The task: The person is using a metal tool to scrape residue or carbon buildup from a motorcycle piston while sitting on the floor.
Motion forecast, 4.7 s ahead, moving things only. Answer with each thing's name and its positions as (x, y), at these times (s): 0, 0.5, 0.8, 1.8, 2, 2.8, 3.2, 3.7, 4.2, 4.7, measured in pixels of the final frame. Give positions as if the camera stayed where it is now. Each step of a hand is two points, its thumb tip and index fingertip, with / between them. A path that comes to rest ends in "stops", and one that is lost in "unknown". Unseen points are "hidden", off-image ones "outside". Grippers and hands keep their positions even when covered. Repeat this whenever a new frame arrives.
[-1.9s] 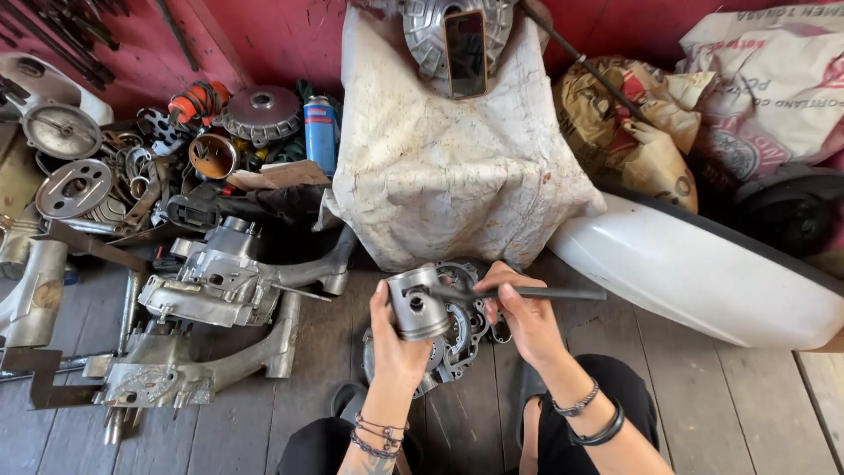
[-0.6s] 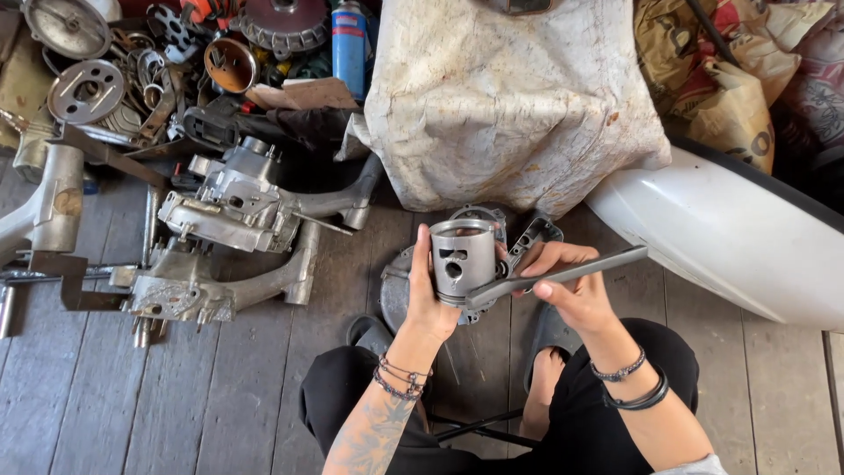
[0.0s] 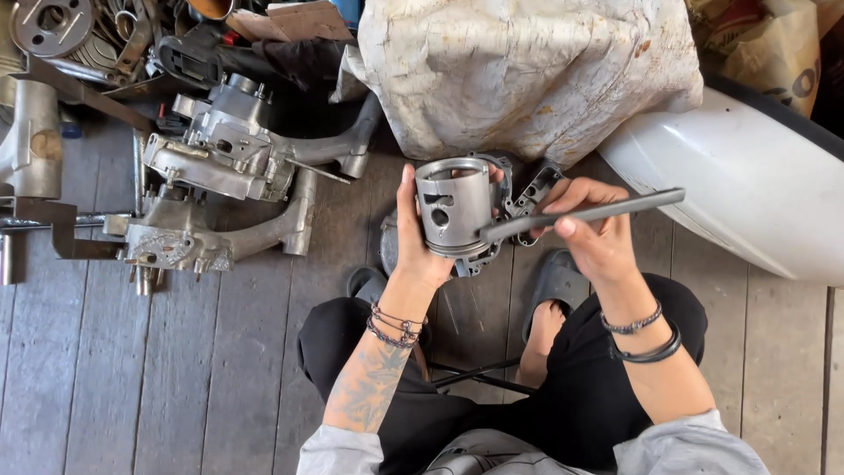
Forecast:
silver metal piston: (455, 207) (481, 196) (459, 196) (471, 212) (465, 214) (456, 216) (467, 213) (452, 226) (458, 231) (456, 233)
long dark gray scraping tool: (583, 214) (577, 228) (624, 192) (561, 238) (582, 225) (623, 218) (599, 224) (627, 215) (589, 244) (598, 231)
left hand: (406, 166)/(480, 158) (449, 180)/(478, 154) (403, 158)/(483, 157) (419, 182)/(491, 173) (413, 182)/(492, 172) (391, 184)/(485, 170) (410, 184)/(493, 168) (383, 189)/(478, 179) (389, 191)/(490, 188) (387, 196)/(486, 191)
right hand: (562, 225)/(553, 216) (545, 244)/(541, 232) (594, 195)/(586, 187) (535, 258)/(528, 249) (562, 238)/(549, 231) (602, 230)/(587, 223) (572, 240)/(560, 234) (616, 223)/(600, 221) (571, 256)/(558, 249) (577, 243)/(566, 237)

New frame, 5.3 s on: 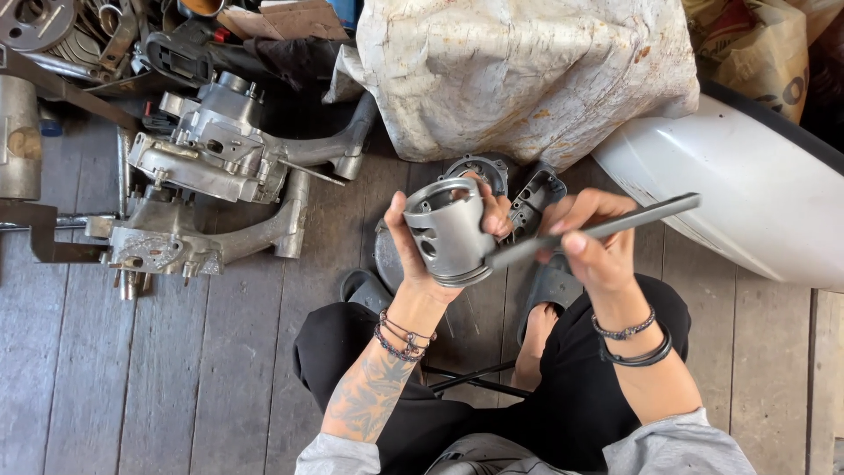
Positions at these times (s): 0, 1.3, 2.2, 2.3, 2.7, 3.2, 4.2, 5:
silver metal piston: (450, 232) (465, 234) (476, 224) (470, 215) (475, 212) (477, 207) (475, 195) (496, 214)
long dark gray scraping tool: (593, 231) (582, 260) (579, 272) (585, 255) (580, 266) (605, 254) (552, 240) (618, 234)
left hand: (386, 195)/(484, 189) (396, 199)/(496, 192) (431, 202)/(495, 182) (450, 197)/(489, 180) (448, 194)/(486, 186) (476, 203)/(473, 172) (422, 193)/(476, 157) (454, 235)/(475, 171)
right hand: (571, 241)/(561, 236) (553, 276)/(546, 266) (530, 285)/(532, 279) (537, 264)/(541, 261) (529, 274)/(534, 267) (550, 262)/(556, 254) (477, 263)/(540, 180) (489, 256)/(568, 212)

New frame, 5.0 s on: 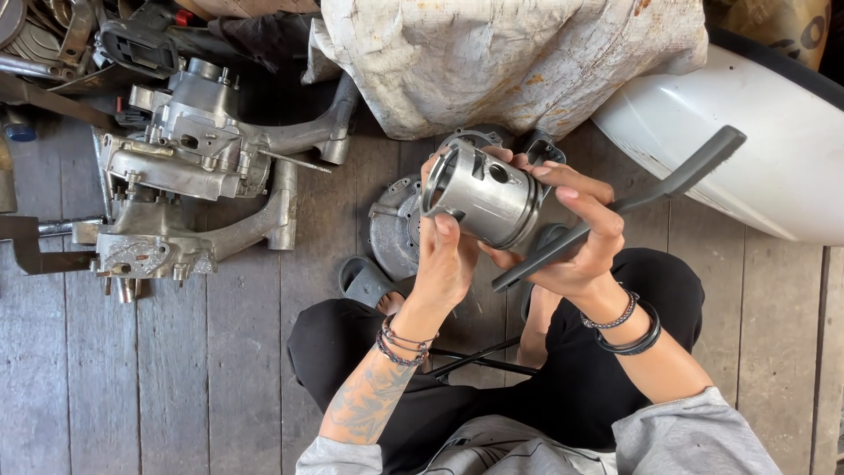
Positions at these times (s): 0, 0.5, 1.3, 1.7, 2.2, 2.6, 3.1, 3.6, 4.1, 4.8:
silver metal piston: (483, 195) (414, 192) (461, 196) (457, 199) (426, 193) (440, 185) (441, 190) (450, 188) (448, 188) (461, 182)
long dark gray scraping tool: (617, 211) (575, 218) (573, 214) (555, 212) (613, 224) (673, 173) (609, 159) (598, 176) (603, 189) (603, 207)
left hand: (436, 222)/(458, 148) (335, 199)/(421, 135) (435, 229)/(436, 178) (435, 241)/(446, 141) (365, 194)/(429, 136) (412, 174)/(438, 146) (430, 199)/(432, 147) (426, 190)/(445, 151) (417, 189)/(444, 162) (413, 180)/(429, 149)
right hand: (478, 240)/(561, 189) (491, 275)/(517, 217) (461, 249)/(538, 182) (456, 256)/(536, 173) (629, 256)/(576, 163) (625, 168)/(616, 149) (591, 175)/(556, 179) (571, 191)/(540, 197) (564, 206)/(535, 210) (543, 221)/(525, 224)

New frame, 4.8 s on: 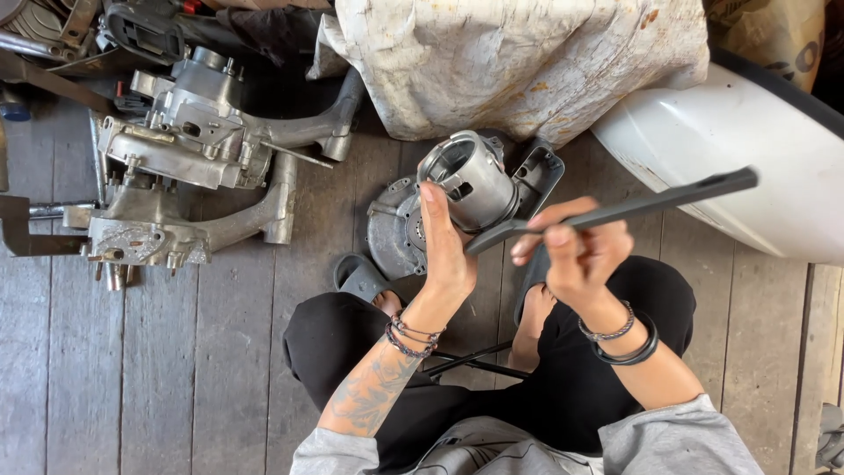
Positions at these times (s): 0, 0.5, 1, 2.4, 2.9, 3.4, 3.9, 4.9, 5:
silver metal piston: (470, 182) (467, 184) (469, 182) (464, 208) (463, 215) (455, 231) (453, 256) (453, 247) (453, 243)
long dark gray scraping tool: (611, 212) (651, 180) (641, 192) (637, 170) (589, 210) (594, 189) (587, 205) (639, 165) (631, 175)
left hand: (424, 178)/(438, 148) (422, 178)/(447, 143) (422, 183)/(446, 141) (402, 193)/(477, 161) (399, 203)/(483, 174) (397, 215)/(478, 201) (403, 227)/(458, 240) (404, 224)/(463, 229) (390, 223)/(471, 219)
right hand: (551, 224)/(532, 226) (607, 193)/(572, 197) (595, 209)/(561, 211) (615, 184)/(575, 196) (566, 228)/(537, 239) (580, 207)/(548, 222) (592, 214)/(561, 237) (635, 176)/(598, 188) (640, 183)/(604, 199)

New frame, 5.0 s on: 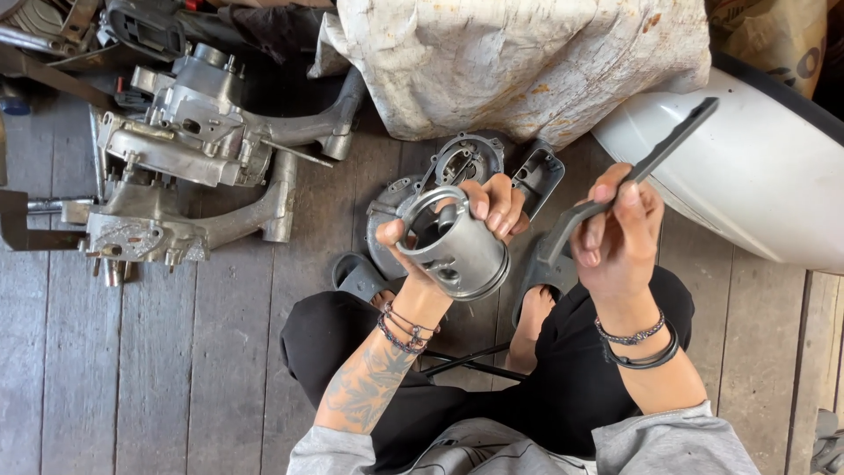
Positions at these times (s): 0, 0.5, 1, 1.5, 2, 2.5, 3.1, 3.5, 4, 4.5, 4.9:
silver metal piston: (454, 244) (453, 240) (465, 232) (460, 233) (456, 229) (465, 203) (487, 175) (486, 184) (487, 185) (489, 185) (477, 192)
long dark gray scraping tool: (629, 179) (614, 198) (601, 189) (597, 185) (591, 197) (623, 175) (648, 172) (681, 174) (660, 182) (599, 196) (641, 200)
left hand: (391, 224)/(472, 221) (398, 223)/(479, 207) (410, 214)/(491, 191) (405, 213)/(484, 195) (399, 207)/(477, 190) (403, 183)/(476, 157) (462, 175)/(481, 159) (497, 188)/(474, 168) (500, 190)/(467, 169) (501, 193)/(467, 169) (502, 190)/(474, 170)
right hand: (637, 187)/(602, 202) (609, 210)/(577, 225) (599, 203)/(568, 221) (589, 198)/(558, 216) (581, 211)/(553, 229) (621, 185)/(582, 195) (623, 181)/(585, 188) (648, 180)/(607, 184) (631, 187)/(593, 192) (564, 212)/(538, 220) (595, 213)/(564, 217)

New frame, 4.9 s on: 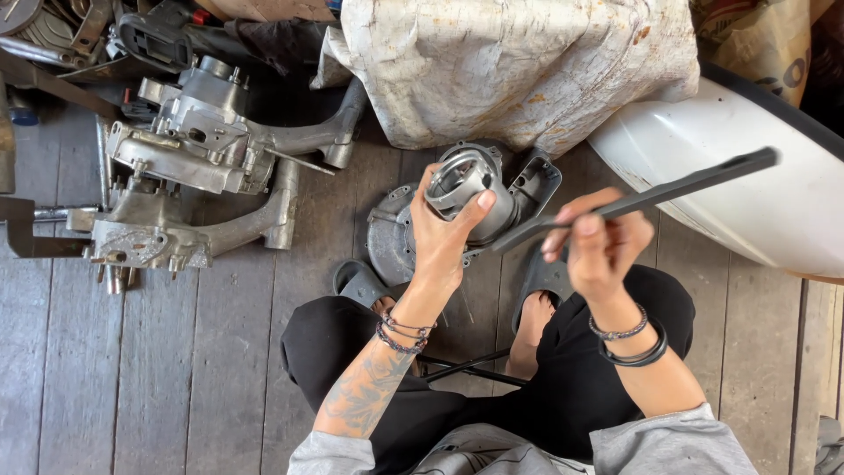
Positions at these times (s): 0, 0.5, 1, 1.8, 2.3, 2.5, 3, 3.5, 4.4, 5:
silver metal piston: (472, 195) (486, 190) (475, 184) (496, 204) (495, 192) (473, 178) (457, 186) (468, 193) (484, 203) (488, 205)
long dark gray scraping tool: (633, 202) (586, 228) (667, 194) (627, 175) (645, 165) (678, 162) (607, 211) (523, 190) (521, 212) (514, 188)
left hand: (497, 194)/(470, 174) (491, 185)/(468, 177) (429, 156)/(467, 162) (458, 173)/(521, 220) (454, 166)/(523, 204) (426, 165)/(491, 183) (503, 212)/(467, 148) (484, 204)/(475, 158) (501, 200)/(498, 168) (499, 207)/(499, 170)
right hand: (589, 215)/(558, 219) (520, 244)/(513, 242) (613, 203)/(580, 199) (620, 188)/(583, 193) (630, 173)/(592, 176) (652, 163)/(647, 135) (637, 210)/(589, 195) (538, 195)/(537, 184) (521, 210)/(522, 208) (529, 193)/(527, 194)

